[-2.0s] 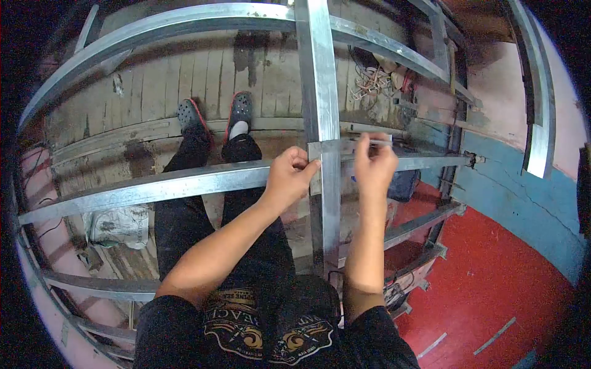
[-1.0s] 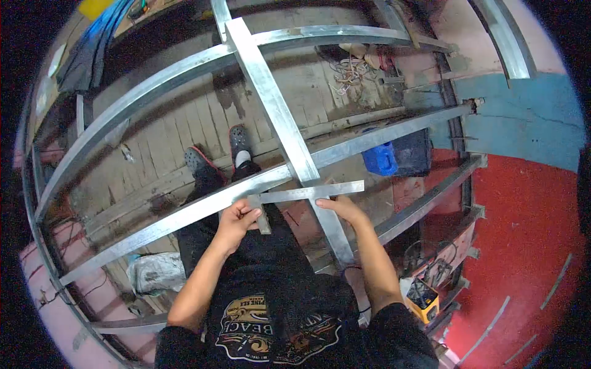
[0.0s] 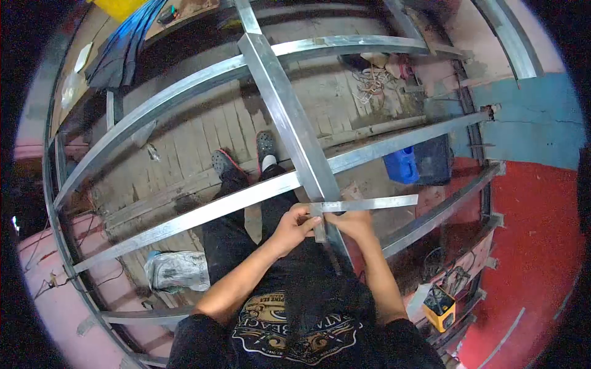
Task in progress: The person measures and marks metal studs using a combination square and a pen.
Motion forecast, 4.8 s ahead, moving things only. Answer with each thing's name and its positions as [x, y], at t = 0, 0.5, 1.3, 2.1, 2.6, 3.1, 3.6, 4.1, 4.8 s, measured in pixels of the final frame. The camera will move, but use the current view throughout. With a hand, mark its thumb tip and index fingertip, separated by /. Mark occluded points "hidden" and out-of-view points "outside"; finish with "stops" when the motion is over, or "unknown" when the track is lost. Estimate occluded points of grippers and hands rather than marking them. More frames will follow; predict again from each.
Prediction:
metal try square: [347, 206] [360, 198] [348, 181] [327, 148] [316, 152] [312, 149] [323, 142] [332, 143] [331, 143]
rectangular galvanized metal stud: [319, 180] [336, 179] [343, 175] [340, 174] [355, 166] [358, 166] [344, 172] [315, 175] [302, 171]
left hand: [318, 218]/[320, 212] [332, 209]/[336, 205] [326, 197]/[327, 198] [315, 167]/[315, 170] [312, 168]/[310, 173] [309, 165]/[306, 168] stops
right hand: [325, 211]/[338, 200] [338, 217]/[354, 204] [351, 200]/[358, 198] [349, 200]/[353, 201] [357, 195]/[364, 198] [361, 195]/[363, 206] [354, 196]/[363, 197] [349, 196]/[354, 196] [350, 197]/[353, 192]

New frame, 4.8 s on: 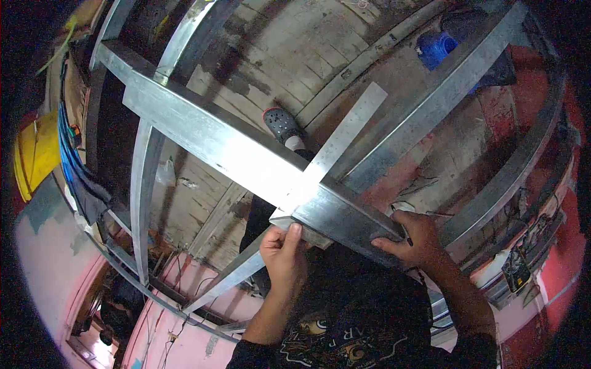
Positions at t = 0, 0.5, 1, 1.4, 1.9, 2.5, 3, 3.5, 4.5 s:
metal try square: [321, 163] [320, 166] [327, 174] [325, 174] [313, 173] [306, 191] [299, 202] [291, 212] [288, 212]
pen: [404, 231] [405, 233] [400, 224] [399, 226] hidden hidden [410, 226] [285, 247] [264, 214]
rectangular galvanized metal stud: [309, 198] [308, 198] [306, 195] [304, 194] [320, 193] [335, 192] [342, 189] [338, 239] [338, 239]
right hand: [376, 246]/[386, 216] [377, 245]/[387, 216] [375, 247]/[396, 230] [375, 246]/[392, 226] [376, 247]/[387, 220] [375, 252]/[395, 226] [382, 237]/[402, 207] [253, 255]/[285, 235] [249, 221]/[268, 207]

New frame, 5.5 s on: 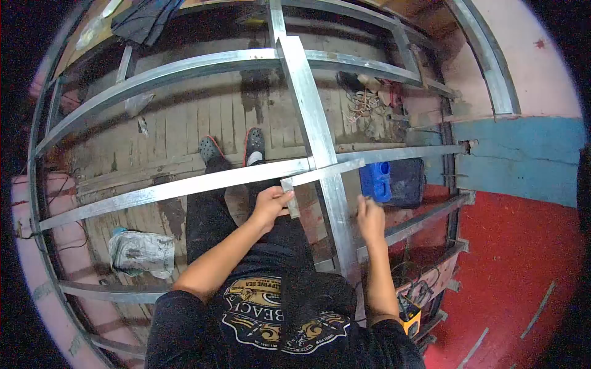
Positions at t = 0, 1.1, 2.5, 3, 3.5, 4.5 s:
metal try square: [314, 175] [353, 180] [349, 134] [345, 130] stops
rectangular galvanized metal stud: [329, 175] [328, 175] [348, 166] [354, 171] [359, 175] [354, 174]
left hand: [293, 192]/[293, 194] [333, 187]/[332, 190] [337, 148]/[335, 151] stops
right hand: [364, 196]/[363, 203] [326, 224]/[346, 201] [366, 207]/[365, 217] stops

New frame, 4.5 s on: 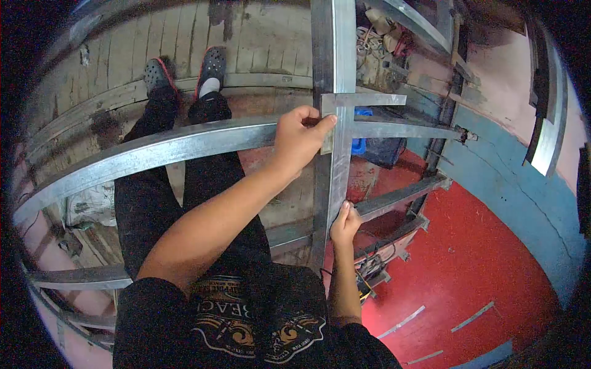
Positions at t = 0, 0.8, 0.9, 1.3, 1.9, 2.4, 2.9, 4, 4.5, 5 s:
metal try square: [354, 100] [351, 99] [349, 101] [347, 100] [349, 99] [347, 101] [349, 99] [171, 168] [166, 181] [178, 185]
pen: hidden [392, 108] [387, 100] [372, 95] [383, 93] [378, 95] [387, 95] hidden hidden [354, 207]
rectangular galvanized metal stud: [338, 143] [340, 135] [340, 135] [340, 135] [340, 135] [340, 135] [340, 135] [332, 172] [333, 143] [333, 143]
left hand: [334, 119]/[325, 125] [333, 118]/[324, 123] [334, 119]/[323, 126] [333, 119]/[323, 124] [335, 119]/[324, 127] [333, 120]/[324, 127] [334, 116]/[323, 124] [159, 210]/[163, 211] [157, 222]/[160, 218] [165, 225]/[167, 221]
right hand: [348, 202]/[344, 214] [388, 101]/[381, 101] [378, 91]/[370, 96] [361, 87]/[356, 91] [374, 87]/[369, 91] [370, 87]/[369, 94] [381, 85]/[374, 97] [329, 245]/[313, 245] [359, 218]/[354, 217] [349, 208]/[346, 204]

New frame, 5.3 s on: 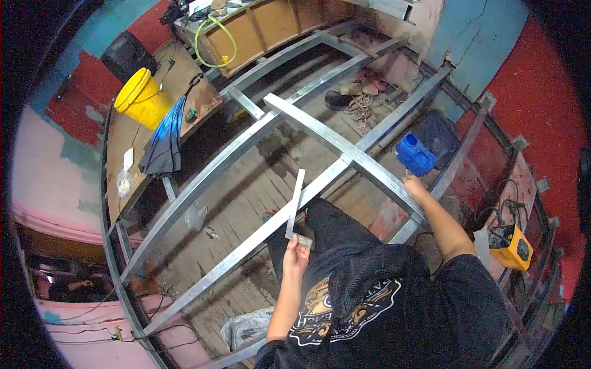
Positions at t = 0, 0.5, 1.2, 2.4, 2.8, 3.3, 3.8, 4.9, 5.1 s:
metal try square: [295, 208] [294, 208] [288, 211] [284, 210] [266, 212] [221, 222] [239, 203] [339, 193] [312, 188]
pen: [407, 173] [406, 176] [411, 175] [410, 174] [409, 174] [358, 149] [270, 202] [363, 205] [338, 201]
left hand: [294, 235]/[296, 236] [294, 233]/[296, 234] [291, 235]/[293, 235] [290, 235]/[291, 236] [274, 238]/[277, 237] [224, 246]/[229, 247] [246, 233]/[248, 228] [310, 286]/[323, 255] [285, 249]/[295, 214]
right hand: [401, 177]/[403, 181] [401, 183]/[399, 187] [405, 179]/[402, 185] [406, 178]/[403, 184] [405, 177]/[405, 182] [352, 150]/[351, 162] [263, 204]/[268, 216] [359, 218]/[364, 222] [360, 224]/[359, 230]

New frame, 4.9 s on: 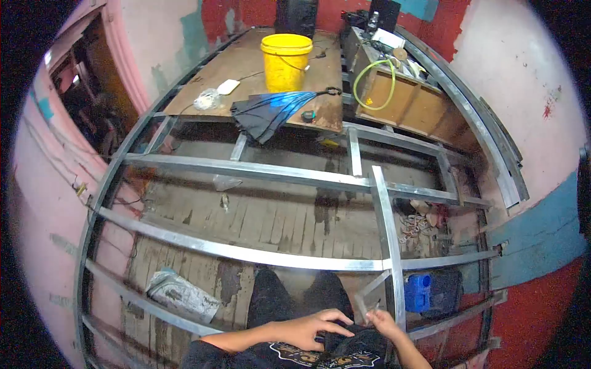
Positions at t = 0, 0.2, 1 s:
metal try square: [368, 288] [361, 272] [301, 161]
pen: [376, 309] [369, 296] [315, 193]
left hand: [320, 344]/[354, 334] [327, 308]/[363, 297] [181, 189]/[236, 187]
right hand: [367, 315]/[365, 319] [362, 319]/[356, 321] [311, 204]/[309, 211]

